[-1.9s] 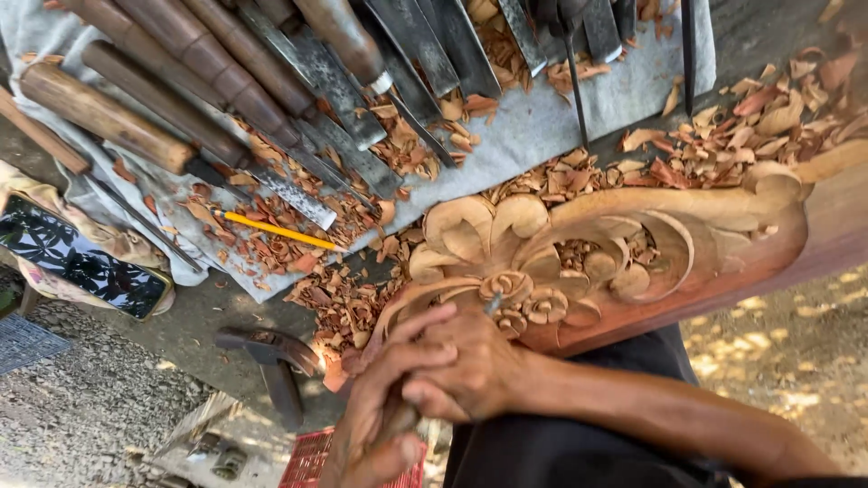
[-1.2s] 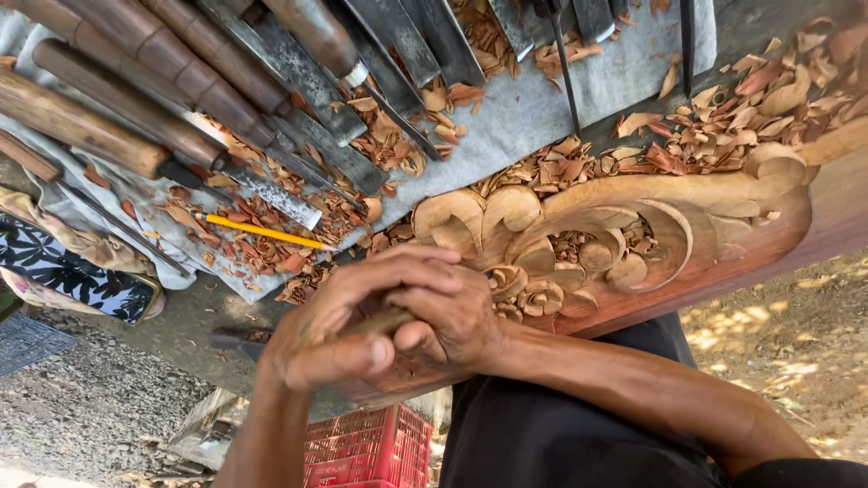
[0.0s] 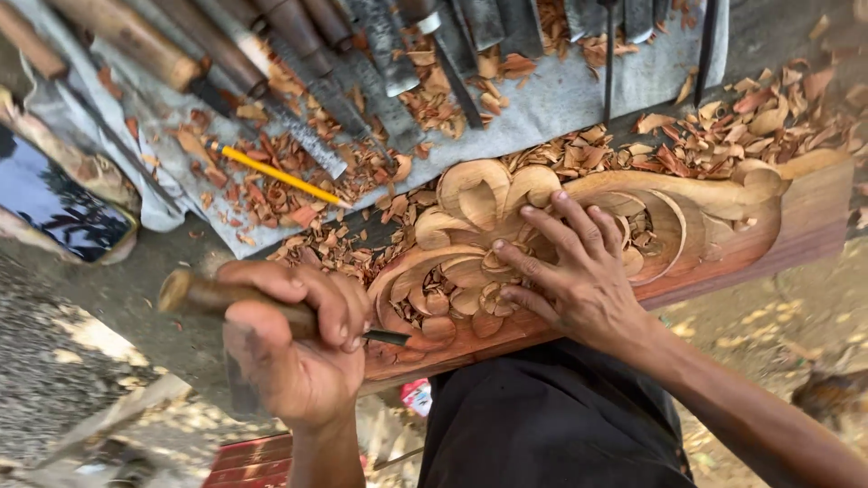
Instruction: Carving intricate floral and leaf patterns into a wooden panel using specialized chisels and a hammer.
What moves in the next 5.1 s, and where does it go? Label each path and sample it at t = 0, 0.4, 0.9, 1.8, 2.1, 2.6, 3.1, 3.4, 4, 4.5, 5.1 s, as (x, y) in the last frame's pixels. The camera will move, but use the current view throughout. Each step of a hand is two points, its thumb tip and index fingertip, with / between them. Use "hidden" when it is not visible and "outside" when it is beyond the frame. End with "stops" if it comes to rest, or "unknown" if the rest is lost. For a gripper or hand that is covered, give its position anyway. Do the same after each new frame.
short chisel with olive-brown wooden handle: (278, 314) (247, 340) (499, 150) (571, 168) (583, 176) (580, 168) (463, 161) (382, 178) (426, 230) (445, 212) (460, 226)
left hand: (232, 330)/(289, 302) (222, 355)/(268, 320) (494, 162)/(541, 149) (565, 181)/(595, 169) (584, 191)/(610, 162) (575, 185)/(607, 165) (423, 130)/(479, 160) (325, 171)/(410, 183) (439, 221)/(454, 212) (470, 208)/(474, 202) (483, 231)/(484, 212)
right hand: (507, 294)/(499, 247) (504, 288)/(520, 241) (636, 215)/(643, 211) (648, 204)/(650, 207) (648, 204)/(651, 207) (649, 206)/(652, 207) (643, 204)/(645, 205) (552, 255)/(566, 230) (621, 219)/(641, 213) (617, 196)/(636, 194) (621, 195)/(641, 190)

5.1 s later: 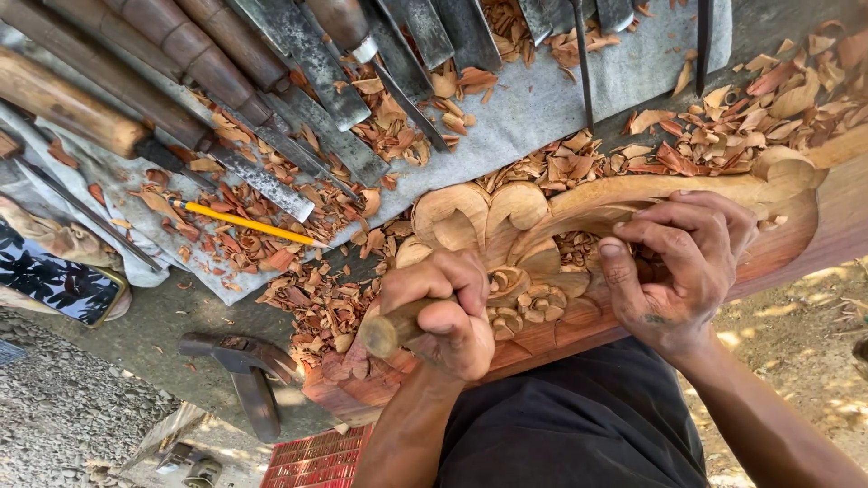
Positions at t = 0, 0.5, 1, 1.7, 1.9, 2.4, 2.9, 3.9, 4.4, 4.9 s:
short chisel with olive-brown wooden handle: (414, 319) (346, 335) (402, 385) (244, 450) (245, 453) (292, 430) (265, 456) hidden hidden hidden
left hand: (434, 331)/(443, 291) (297, 348)/(348, 312) (380, 412)/(404, 359) outside/(242, 412) outside/(251, 415) (273, 482)/(323, 397) outside/(296, 411) outside (218, 70)/(200, 54) outside
right hand: (601, 236)/(622, 231) (615, 244)/(629, 239) (610, 255)/(624, 249) (464, 346)/(467, 300) (468, 336)/(490, 268) (478, 342)/(489, 302) (482, 324)/(491, 296) (559, 282)/(566, 258) outside outside

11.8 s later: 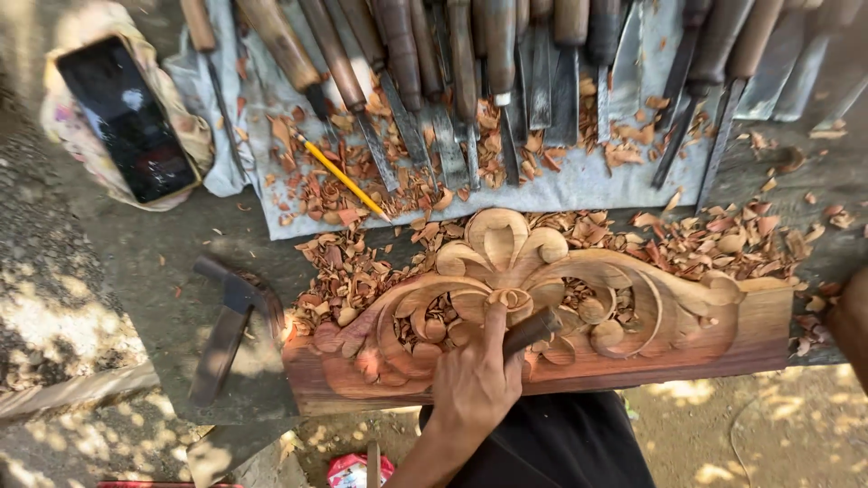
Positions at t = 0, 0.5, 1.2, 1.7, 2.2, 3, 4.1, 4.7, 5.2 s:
claw hammer: (231, 323) (231, 323) (231, 323) (231, 323) (231, 323) (231, 323) (231, 323) (244, 321) (211, 339)
short chisel with dark brown handle: (529, 332) (583, 404) (352, 87) (316, 101) stops
left hand: (514, 350)/(496, 305) (571, 399)/(529, 340) (367, 125)/(313, 87) (364, 428)/(342, 382) (349, 438)/(317, 414) (346, 446)/(312, 415) (316, 449)/(310, 412) (252, 353)/(220, 340) (247, 352)/(254, 361)

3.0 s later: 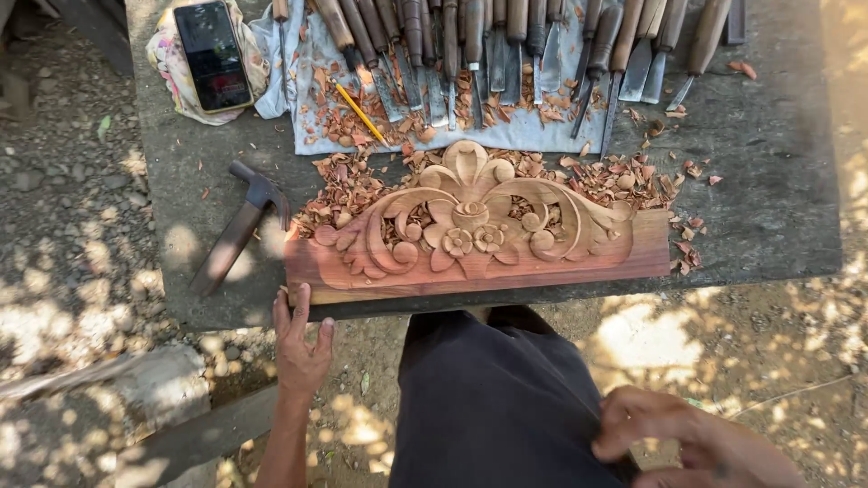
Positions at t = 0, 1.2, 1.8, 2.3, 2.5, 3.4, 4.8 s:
claw hammer: (244, 221) (244, 221) (256, 210) (219, 228) (242, 246) (252, 268) (253, 264)
left hand: (333, 318)/(308, 285) (307, 315)/(306, 284) (260, 232)/(233, 219) (252, 240)/(253, 255) (268, 259)/(265, 274) (276, 261)/(279, 280) (276, 255)/(276, 269)
right hand: (635, 485)/(608, 454) (404, 343)/(400, 349) (560, 404)/(557, 404) (642, 146)/(646, 146) (671, 43)/(678, 27) (525, 54)/(542, 34) (442, 59)/(462, 62)

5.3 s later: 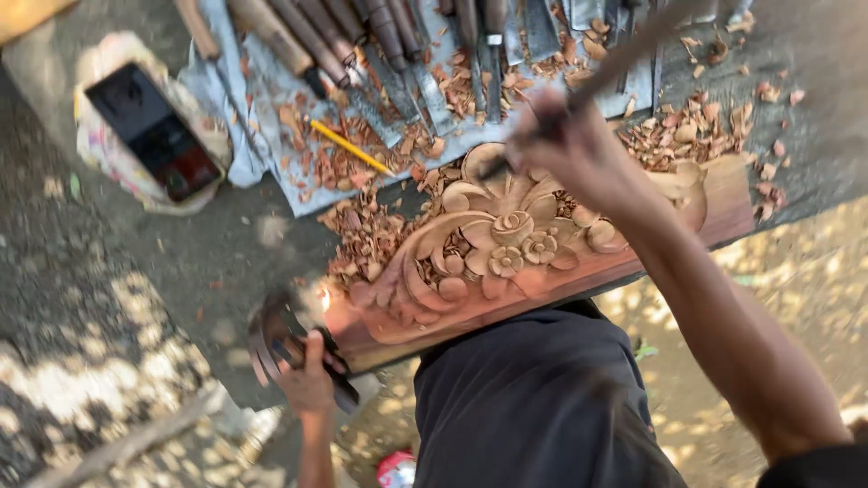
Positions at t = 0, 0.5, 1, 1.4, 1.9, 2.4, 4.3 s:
claw hammer: (292, 350) (326, 291) (604, 219) (794, 218) (776, 181) (760, 267) (778, 282)
long chisel with brown handle and black blade: (583, 95) (655, 252) (608, 200) hidden hidden hidden hidden
left hand: (315, 332)/(317, 342) (374, 302)/(357, 273) (609, 265)/(610, 195) (753, 215)/(781, 172) (762, 175)/(752, 182) (688, 208)/(732, 189) (687, 172)/(749, 156)
right hand: (514, 157)/(527, 140) (578, 259)/(580, 255) (555, 219)/(558, 213) (550, 243)/(560, 218) (519, 261)/(534, 229) (533, 249)/(566, 210) (555, 231)/(546, 215)

